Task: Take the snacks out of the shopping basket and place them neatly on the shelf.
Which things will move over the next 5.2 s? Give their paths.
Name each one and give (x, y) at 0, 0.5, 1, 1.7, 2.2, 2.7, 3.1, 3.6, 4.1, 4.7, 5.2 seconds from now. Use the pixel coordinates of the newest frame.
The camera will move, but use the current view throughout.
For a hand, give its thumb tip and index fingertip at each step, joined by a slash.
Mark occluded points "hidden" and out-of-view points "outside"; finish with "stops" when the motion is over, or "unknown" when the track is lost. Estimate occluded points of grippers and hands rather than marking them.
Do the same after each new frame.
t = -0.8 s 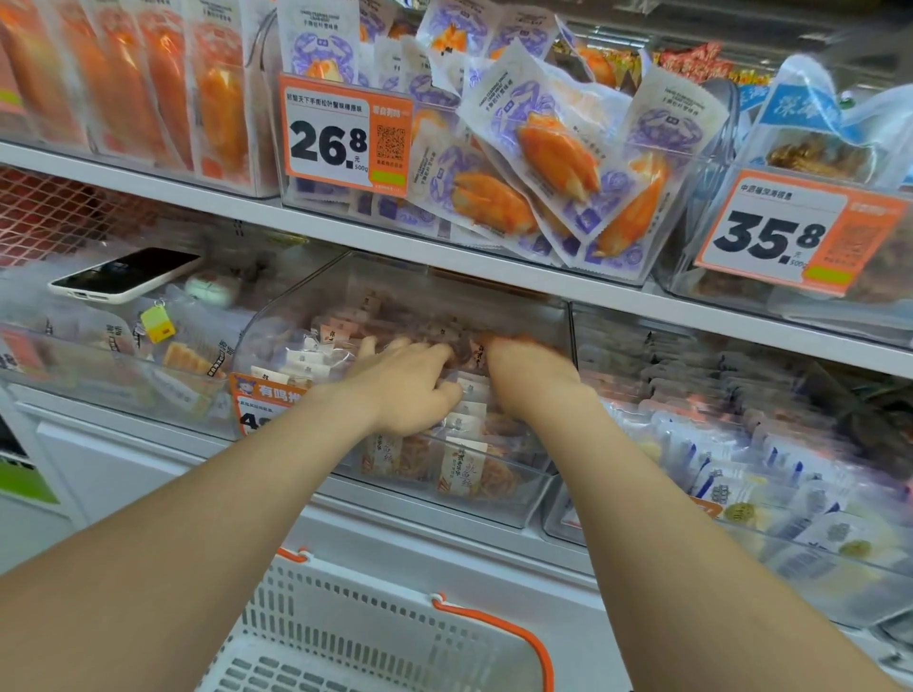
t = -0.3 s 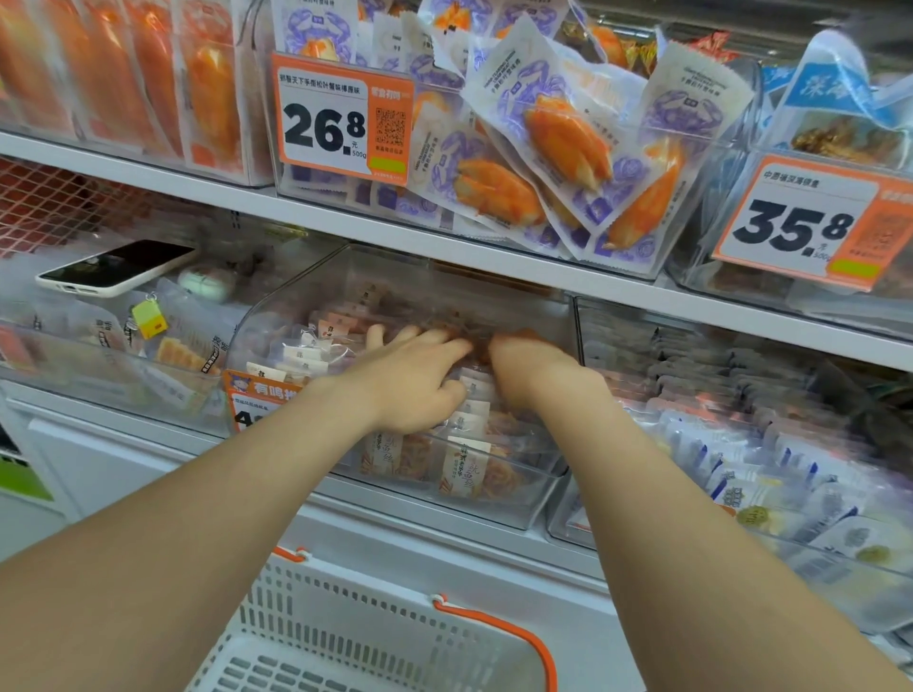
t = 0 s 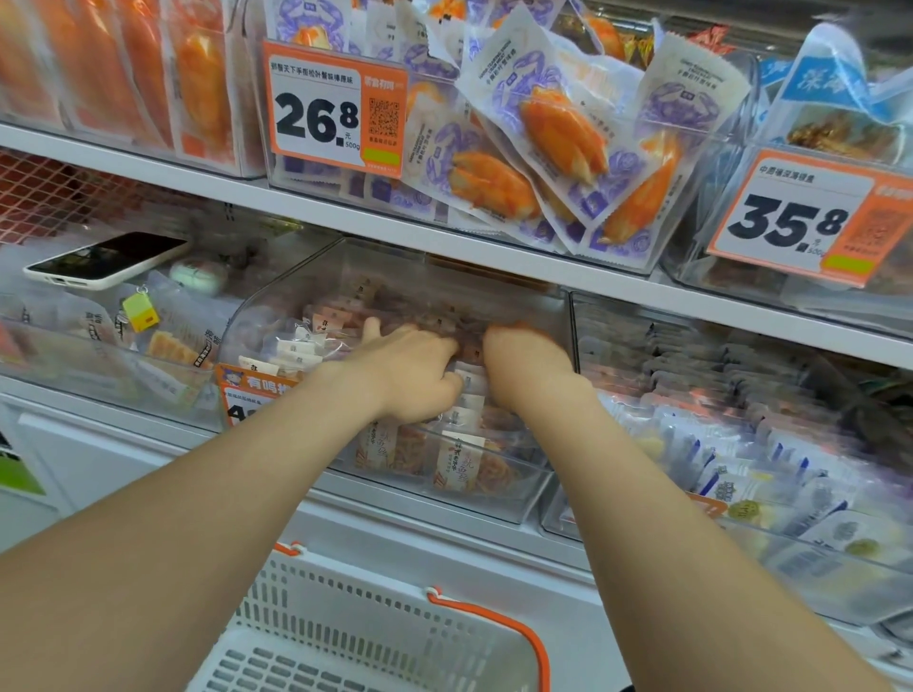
bunch of white-and-blue snack packets: (742, 445) (742, 445) (742, 445) (742, 445) (744, 460) (747, 454) (719, 448) (713, 452) (710, 449) (706, 451) (698, 444)
left hand: (449, 372)/(435, 378) (463, 368)/(465, 379) (472, 348)/(460, 365) (777, 416)/(700, 388) (767, 434)/(720, 394) (729, 388)/(697, 404) (728, 404)/(685, 370) (740, 395)/(721, 365) (732, 394)/(721, 366) (727, 398)/(720, 372) (693, 370)/(644, 319)
right hand: (514, 367)/(499, 349) (483, 373)/(486, 372) (508, 360)/(496, 339) (814, 419)/(811, 423) (782, 424)/(760, 409) (816, 428)/(808, 435) (748, 408)/(734, 393) (752, 386)/(747, 367) (740, 384)/(737, 365) (745, 395)/(738, 379) (747, 380)/(752, 355)

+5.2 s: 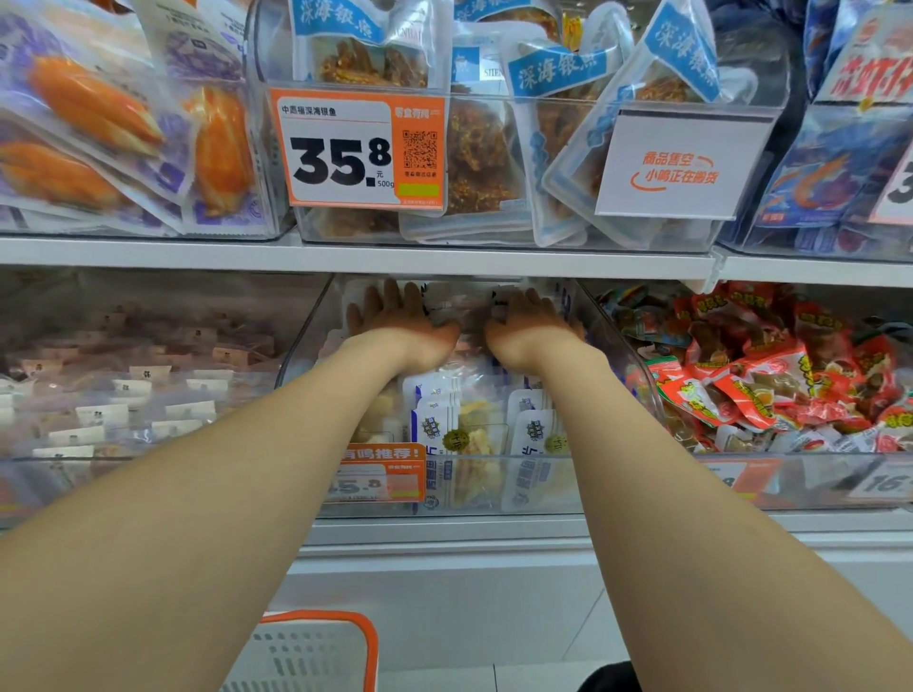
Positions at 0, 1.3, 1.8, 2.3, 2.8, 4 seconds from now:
bunch of white-and-blue snack packets: (474, 388) (478, 395) (458, 413) (474, 386) stops
left hand: (450, 319)/(409, 281) (437, 348)/(435, 356) (405, 374)/(400, 371) (250, 369)/(264, 362) (89, 392)/(97, 386) outside
right hand: (494, 316)/(509, 292) (474, 324)/(480, 339) (449, 370)/(457, 369) (312, 348)/(332, 378) (143, 386)/(194, 360) (113, 387)/(178, 354)

